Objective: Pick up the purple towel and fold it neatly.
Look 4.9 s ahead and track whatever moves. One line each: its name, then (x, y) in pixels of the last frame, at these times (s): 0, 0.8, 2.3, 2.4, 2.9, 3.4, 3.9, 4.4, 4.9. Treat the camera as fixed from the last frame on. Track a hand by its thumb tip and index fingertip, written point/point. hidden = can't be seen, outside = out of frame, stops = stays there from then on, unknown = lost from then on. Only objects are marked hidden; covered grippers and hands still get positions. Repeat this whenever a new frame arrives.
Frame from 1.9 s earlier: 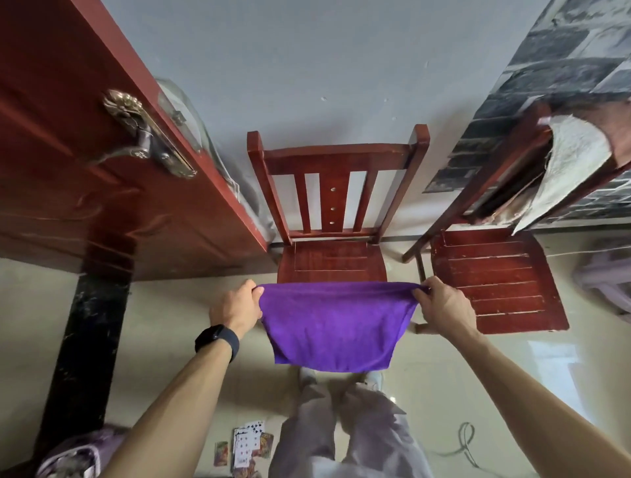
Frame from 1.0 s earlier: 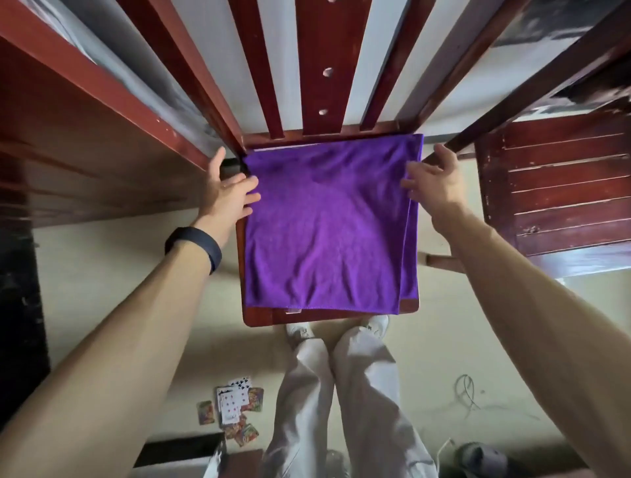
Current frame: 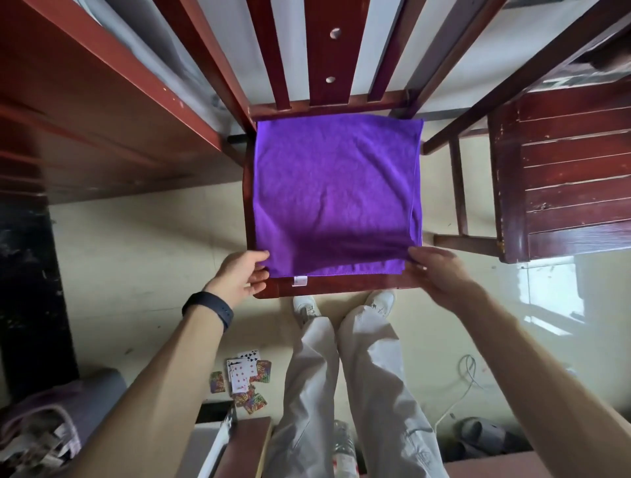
purple towel: (338, 195) (339, 193) (363, 291) (356, 295) (351, 297) (343, 219) (330, 177) (327, 243) (323, 218)
left hand: (268, 253)/(267, 256) (271, 258)/(266, 260) (162, 262)/(155, 255) (124, 253)/(122, 247) outside (15, 111)/outside (179, 239)/(178, 240) (248, 325)/(245, 325) (245, 206)/(244, 208)
right hand: (408, 253)/(407, 255) (413, 267)/(417, 269) (578, 279)/(596, 236) (617, 273)/(630, 229) outside outside (498, 238)/(488, 219) (428, 319)/(423, 316) (404, 193)/(407, 198)

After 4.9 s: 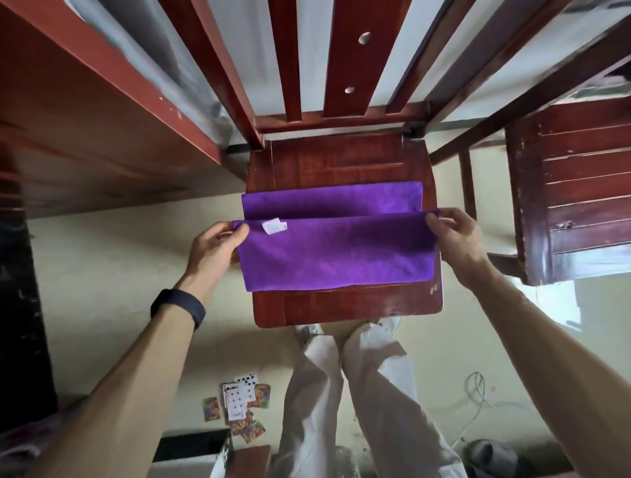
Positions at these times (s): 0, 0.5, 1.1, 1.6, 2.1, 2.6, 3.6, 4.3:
purple towel: (337, 241) (333, 232) (330, 230) (335, 232) (334, 226) (345, 231) (370, 277) (373, 248)
left hand: (250, 229)/(249, 230) (246, 192)/(247, 201) (259, 200)/(250, 184) (302, 184)/(301, 183) (322, 224)/(314, 193) (339, 205)/(353, 176) (335, 358)/(336, 353) (340, 210)/(330, 235)
right hand: (426, 214)/(429, 219) (418, 183)/(418, 185) (401, 188)/(407, 171) (367, 182)/(367, 182) (342, 216)/(342, 192) (400, 257)/(424, 235) (411, 356)/(418, 342) (422, 217)/(420, 228)

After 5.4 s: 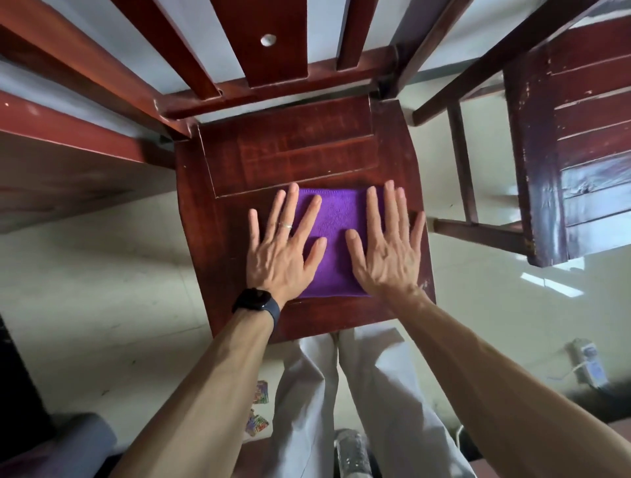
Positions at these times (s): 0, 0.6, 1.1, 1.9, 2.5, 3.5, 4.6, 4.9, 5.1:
purple towel: (335, 241) (340, 244) hidden hidden hidden hidden outside outside outside
left hand: (319, 241)/(311, 200) (300, 233)/(292, 231) unknown
right hand: (352, 231)/(376, 193) (374, 245)/(382, 236) unknown

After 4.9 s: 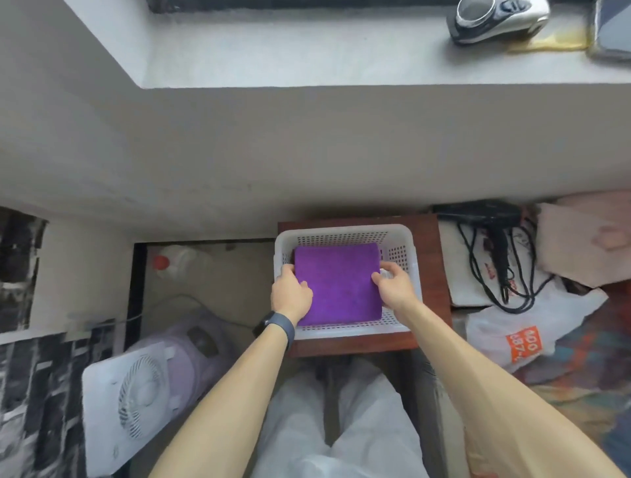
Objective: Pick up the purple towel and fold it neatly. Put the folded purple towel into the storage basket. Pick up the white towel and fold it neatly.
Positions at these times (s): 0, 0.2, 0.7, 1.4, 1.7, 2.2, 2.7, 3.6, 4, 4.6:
purple towel: (338, 284) (335, 285) (337, 283) (331, 282) (331, 282) (323, 290) (323, 290) hidden hidden hidden
left hand: (304, 281)/(296, 268) (300, 279)/(291, 263) (329, 284)/(322, 253) (325, 276)/(313, 250) (326, 275)/(314, 251) (294, 288)/(278, 252) outside unknown
right hand: (375, 271)/(374, 264) (373, 272)/(372, 266) (367, 266)/(375, 249) (337, 270)/(343, 246) (336, 268)/(342, 244) (343, 275)/(327, 253) outside unknown

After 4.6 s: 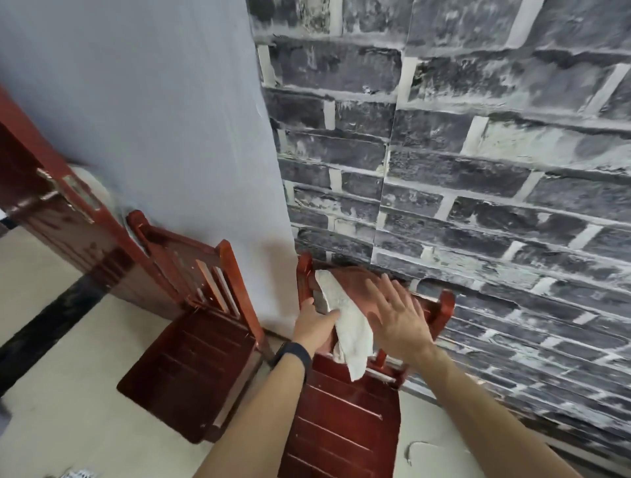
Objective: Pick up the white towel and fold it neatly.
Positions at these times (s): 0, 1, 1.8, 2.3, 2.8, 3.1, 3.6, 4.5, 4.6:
white towel: (348, 323) (244, 206) (255, 398) (226, 408) (216, 400) (248, 446) outside (327, 412) (328, 410)
left hand: (343, 310)/(319, 302) (228, 84)/(228, 85) (171, 322)/(181, 305) (172, 342)/(178, 324) (161, 335)/(167, 324) (183, 399)/(188, 397) (221, 438)/(213, 445) (311, 358)/(310, 348) (310, 372)/(309, 360)
right hand: (370, 311)/(370, 279) (361, 295)/(375, 270) (329, 362)/(334, 357) (315, 416)/(325, 407) (311, 418)/(320, 395) outside outside (388, 402)/(397, 391) (379, 413)/(397, 401)

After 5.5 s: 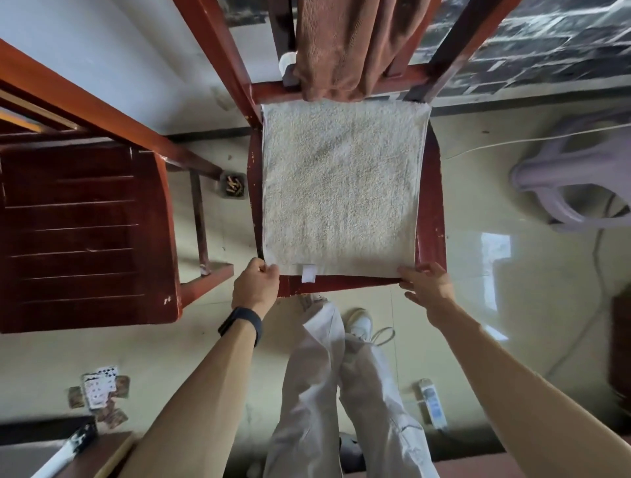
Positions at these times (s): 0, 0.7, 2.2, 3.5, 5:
white towel: (342, 189) (343, 182) (442, 361) hidden (358, 232)
left hand: (273, 264)/(270, 273) (266, 232)/(262, 230) (178, 237)/(188, 201) unknown
right hand: (399, 270)/(412, 270) (414, 234)/(415, 238) outside unknown

